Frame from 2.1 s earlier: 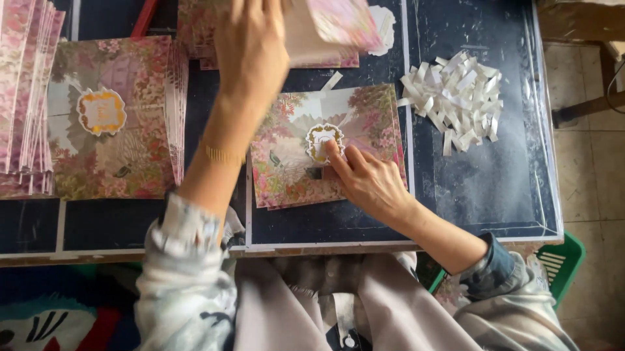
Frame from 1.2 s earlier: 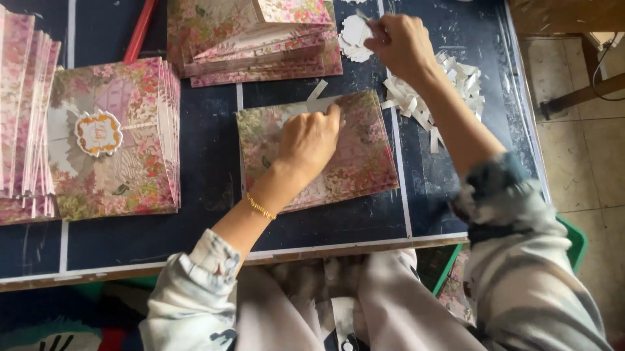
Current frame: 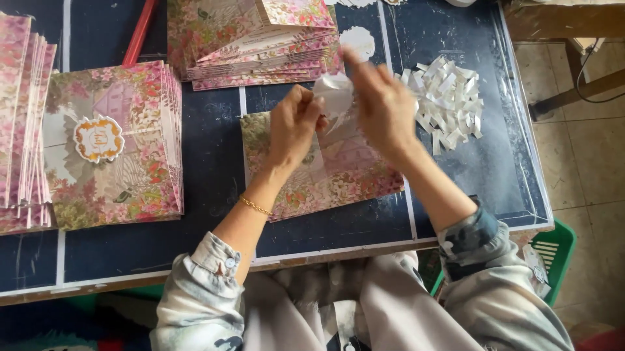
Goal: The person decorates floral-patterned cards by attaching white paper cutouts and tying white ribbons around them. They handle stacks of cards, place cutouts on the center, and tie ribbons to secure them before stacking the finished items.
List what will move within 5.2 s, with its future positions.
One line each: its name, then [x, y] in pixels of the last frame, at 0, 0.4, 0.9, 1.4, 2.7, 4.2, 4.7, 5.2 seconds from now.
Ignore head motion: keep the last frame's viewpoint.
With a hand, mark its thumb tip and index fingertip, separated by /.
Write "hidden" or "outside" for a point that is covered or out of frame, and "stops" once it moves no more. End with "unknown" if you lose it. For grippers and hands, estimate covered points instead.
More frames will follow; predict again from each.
floral gatefold card: [251, 23] [251, 23] [251, 23] [251, 23] [251, 23] [290, 42] [326, 147] [323, 155]
white and gold paper cutout: [333, 96] [326, 82] [328, 86] [328, 92] [320, 147] [322, 150] hidden hidden
small craft knife: hidden hidden [372, 96] [330, 120] [339, 123] [333, 191] [395, 166] [378, 35]
left hand: [318, 96]/[318, 103] [315, 91]/[317, 99] [315, 91]/[317, 105] [319, 105]/[307, 123] [299, 140]/[303, 92] [256, 28]/[259, 1] [307, 182]/[319, 151] [342, 130]/[346, 130]
right hand: [364, 78]/[353, 50] [348, 99]/[341, 68] [359, 97]/[375, 86] [337, 111]/[342, 100] [333, 143]/[358, 139] [328, 183]/[326, 167] [383, 182]/[378, 176] [376, 42]/[387, 50]

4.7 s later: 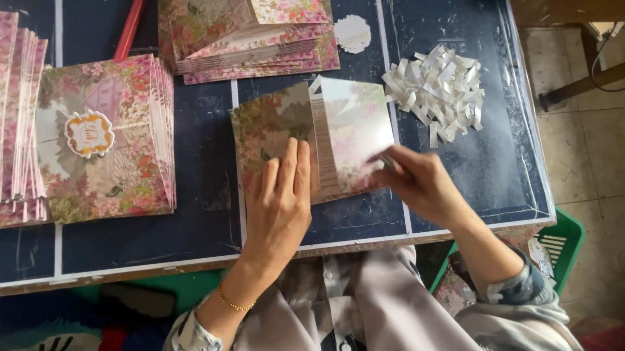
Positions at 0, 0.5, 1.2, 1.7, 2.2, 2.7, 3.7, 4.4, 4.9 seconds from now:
white and gold paper cutout: [352, 33] [352, 33] [336, 61] [319, 69] [337, 91] [339, 90] [335, 120] [320, 144] [320, 143]
small craft knife: [384, 161] [373, 23] [372, 42] [366, 66] hidden hidden [365, 103] [342, 127] [335, 123]
left hand: [294, 177]/[305, 145] [335, 123]/[339, 123] [341, 101]/[332, 93] [307, 88]/[300, 71] [332, 112]/[330, 80] [324, 105]/[327, 76] [306, 94]/[311, 67] [308, 94]/[312, 65] [307, 121]/[315, 86]
right hand: [372, 177]/[367, 170] [371, 30]/[383, 39] [344, 68]/[352, 66] [362, 74]/[359, 50] [341, 105]/[321, 75] [397, 63]/[388, 41] [354, 119]/[369, 128] [333, 134]/[356, 136] [333, 135]/[338, 129]

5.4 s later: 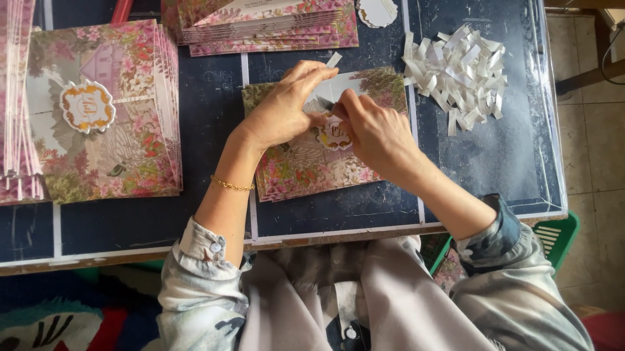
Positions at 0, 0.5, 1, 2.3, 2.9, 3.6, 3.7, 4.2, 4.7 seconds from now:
floral gatefold card: [256, 8] outside [337, 122] [333, 135] stops
white and gold paper cutout: [377, 11] [377, 11] [377, 11] [356, 70] [347, 64] [370, 69] [352, 110] [336, 124] [333, 125]
small craft knife: [332, 107] [335, 193] [389, 208] [385, 29] [393, 44] [403, 62] [387, 86] [361, 101] [358, 98]
left hand: [330, 119]/[337, 73] outside [311, 156]/[327, 121] [353, 69]/[347, 70] [338, 77]/[333, 98] [311, 60]/[329, 72] [313, 74]/[324, 59] [306, 107]/[322, 68] [314, 125]/[320, 68]
right hand: [347, 118]/[348, 109] [332, 201]/[331, 161] [385, 215]/[364, 197] [363, 50]/[371, 48] [419, 36]/[403, 1] [391, 68]/[404, 77] [373, 110]/[396, 112] [351, 123]/[385, 116] [349, 125]/[377, 117]

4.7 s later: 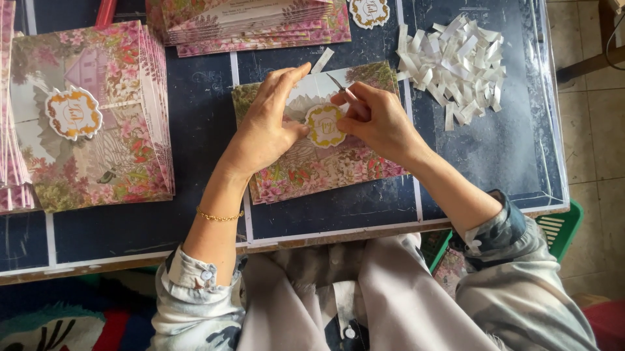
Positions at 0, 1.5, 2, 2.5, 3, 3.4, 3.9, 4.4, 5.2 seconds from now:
floral gatefold card: [241, 8] [327, 131] [324, 135] stops
white and gold paper cutout: [369, 11] [369, 11] [363, 10] [371, 21] [337, 64] [334, 58] [333, 58] [360, 65] [321, 127]
small craft knife: [350, 97] [366, 148] outside outside [379, 63] [353, 76] hidden hidden [342, 104]
left hand: [305, 126]/[309, 68] [335, 198]/[324, 150] [349, 95]/[326, 114] [339, 82]/[327, 94] [324, 67]/[322, 66] [334, 82]/[309, 17] [339, 77]/[315, 39] [339, 76]/[329, 55] [299, 136]/[304, 86]
right hand: [341, 125]/[370, 116] [366, 154]/[364, 147] [357, 27]/[393, 2] [380, 17]/[400, 7] [365, 72]/[365, 54] [351, 83]/[346, 42] [454, 36]/[455, 10] [392, 65]/[385, 73] [339, 132]/[334, 110]

